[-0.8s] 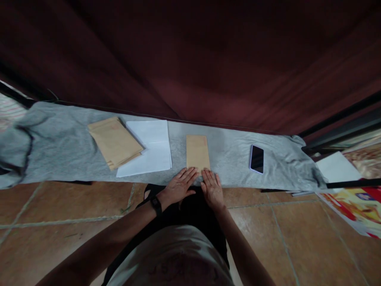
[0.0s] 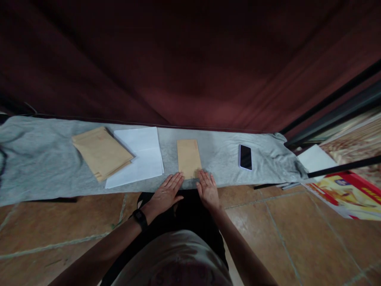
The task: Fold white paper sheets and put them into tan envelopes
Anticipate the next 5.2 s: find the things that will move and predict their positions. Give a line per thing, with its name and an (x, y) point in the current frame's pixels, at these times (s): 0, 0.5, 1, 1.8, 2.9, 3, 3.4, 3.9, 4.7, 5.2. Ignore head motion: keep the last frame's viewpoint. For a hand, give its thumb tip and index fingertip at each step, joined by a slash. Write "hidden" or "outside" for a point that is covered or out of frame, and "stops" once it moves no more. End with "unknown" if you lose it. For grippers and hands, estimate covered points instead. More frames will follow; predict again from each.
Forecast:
tan envelope: (189, 158) (189, 158) (190, 156) (222, 150) (223, 154) stops
white paper sheet: (138, 156) (138, 156) (138, 156) (138, 156) (138, 156) (138, 156) (137, 155) (135, 155) (135, 155) (181, 147)
left hand: (182, 195)/(185, 179) (183, 194)/(185, 178) (183, 194)/(185, 178) (182, 192)/(186, 179) (143, 175)/(135, 162) (132, 171)/(118, 159) (118, 172)/(115, 163) (111, 171)/(110, 166) (105, 173)/(107, 170) (112, 177)/(112, 165)
right hand: (197, 184)/(197, 174) (201, 180)/(200, 171) (200, 172)/(199, 171) (228, 163)/(228, 163) (194, 174)/(192, 168) (186, 172)/(184, 168) (162, 170)/(161, 170) (158, 170)/(160, 166) (161, 169)/(160, 168) (197, 167)/(201, 169)

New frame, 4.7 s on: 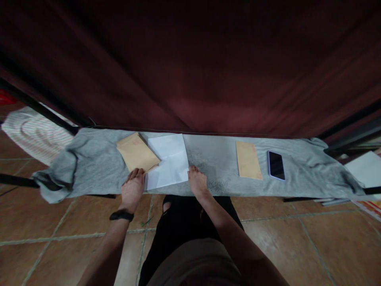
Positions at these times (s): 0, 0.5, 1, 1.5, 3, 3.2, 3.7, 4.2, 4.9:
white paper sheet: (167, 160) (209, 152) (217, 162) (218, 161) (219, 161) (218, 161) stops
left hand: (144, 175)/(145, 172) (150, 178)/(149, 168) (193, 177)/(196, 174) (188, 181)/(190, 181) (202, 179)/(204, 170) (202, 179)/(204, 172) (214, 169)/(215, 159) (210, 166)/(205, 155) (213, 151)/(209, 144)
right hand: (190, 173)/(188, 173) (226, 173)/(229, 176) (236, 182)/(236, 182) (237, 181)/(235, 183) (238, 175)/(235, 170) (221, 177)/(220, 168) (218, 165)/(217, 157) (224, 163)/(227, 155) (219, 150)/(221, 143)

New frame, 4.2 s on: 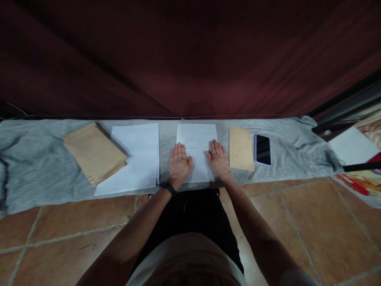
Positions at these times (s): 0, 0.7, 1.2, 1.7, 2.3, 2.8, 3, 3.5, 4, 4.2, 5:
white paper sheet: (198, 152) (197, 152) (198, 151) (198, 153) (197, 153) (197, 153) (197, 153) (197, 156) (197, 156) (197, 156) (196, 161)
left hand: (190, 158)/(184, 146) (193, 140)/(189, 131) (185, 161)/(182, 149) (192, 176)/(188, 163) (186, 186)/(191, 173) (182, 186)/(191, 175) (181, 186)/(191, 176) (186, 190)/(189, 182) (208, 163)/(207, 152) (198, 160)/(194, 148) (173, 191)/(186, 182)
right hand: (206, 153)/(210, 143) (200, 138)/(203, 129) (203, 144)/(206, 134) (205, 172)/(207, 159) (211, 181)/(211, 168) (202, 186)/(200, 173) (207, 184)/(205, 172) (207, 186)/(202, 174) (207, 186)/(202, 175) (207, 186)/(202, 174) (209, 191)/(201, 184)

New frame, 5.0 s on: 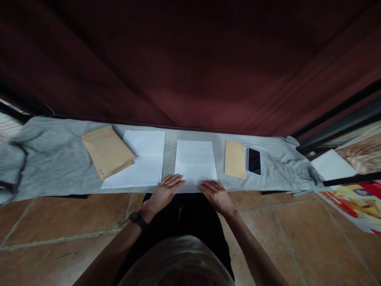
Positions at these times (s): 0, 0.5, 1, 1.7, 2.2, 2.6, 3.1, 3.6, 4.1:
white paper sheet: (195, 165) (194, 167) (195, 161) (195, 157) stops
left hand: (173, 191)/(185, 183) (172, 188)/(180, 185) (178, 167)/(176, 172) (179, 155)/(177, 159) (179, 151)/(177, 153) (180, 150)/(177, 152) (180, 150)/(177, 151) (193, 155)/(193, 147) (193, 158)/(193, 148)
right hand: (205, 192)/(199, 186) (219, 189)/(211, 185) (215, 169)/(214, 176) (213, 161)/(215, 165) (213, 155)/(215, 160) (213, 154)/(216, 155) (198, 158)/(200, 150) (198, 158)/(200, 150) (192, 153)/(191, 147)

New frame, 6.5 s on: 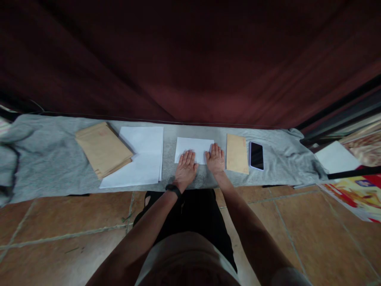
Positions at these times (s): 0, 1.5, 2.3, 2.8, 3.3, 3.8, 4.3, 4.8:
white paper sheet: (195, 151) (195, 150) (194, 151) (195, 151) (195, 151) (196, 151) (201, 147) (202, 157)
left hand: (195, 164)/(192, 153) (193, 151)/(193, 143) (186, 154)/(183, 144) (186, 155)/(182, 145) (186, 155)/(180, 145) (185, 155)/(180, 145) (189, 154)/(185, 145) (192, 153)/(191, 154)
right hand: (208, 153)/(213, 145) (198, 152)/(200, 144) (204, 152)/(209, 144) (207, 156)/(211, 147) (204, 160)/(209, 152) (211, 154)/(214, 152) (216, 148)/(215, 150) (196, 170)/(191, 162)

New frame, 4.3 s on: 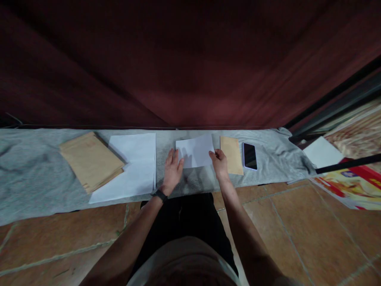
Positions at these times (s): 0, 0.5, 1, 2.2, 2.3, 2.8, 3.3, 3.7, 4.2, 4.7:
white paper sheet: (195, 152) (196, 162) (185, 164) (192, 167) stops
left hand: (182, 159)/(179, 150) (185, 159)/(185, 159) (181, 166)/(181, 162) (175, 169)/(177, 164) (174, 169)/(173, 162) (194, 171)/(190, 161) (188, 172)/(190, 159) (183, 169)/(180, 158) (181, 168)/(176, 157) (191, 166)/(190, 156)
right hand: (210, 152)/(209, 154) (190, 176)/(185, 168) (204, 172)/(202, 166) (189, 173)/(187, 163) (188, 173)/(187, 163) (194, 170)/(189, 162) (187, 165)/(186, 157) (191, 167)/(193, 157) (198, 168)/(202, 157) (199, 168)/(202, 158)

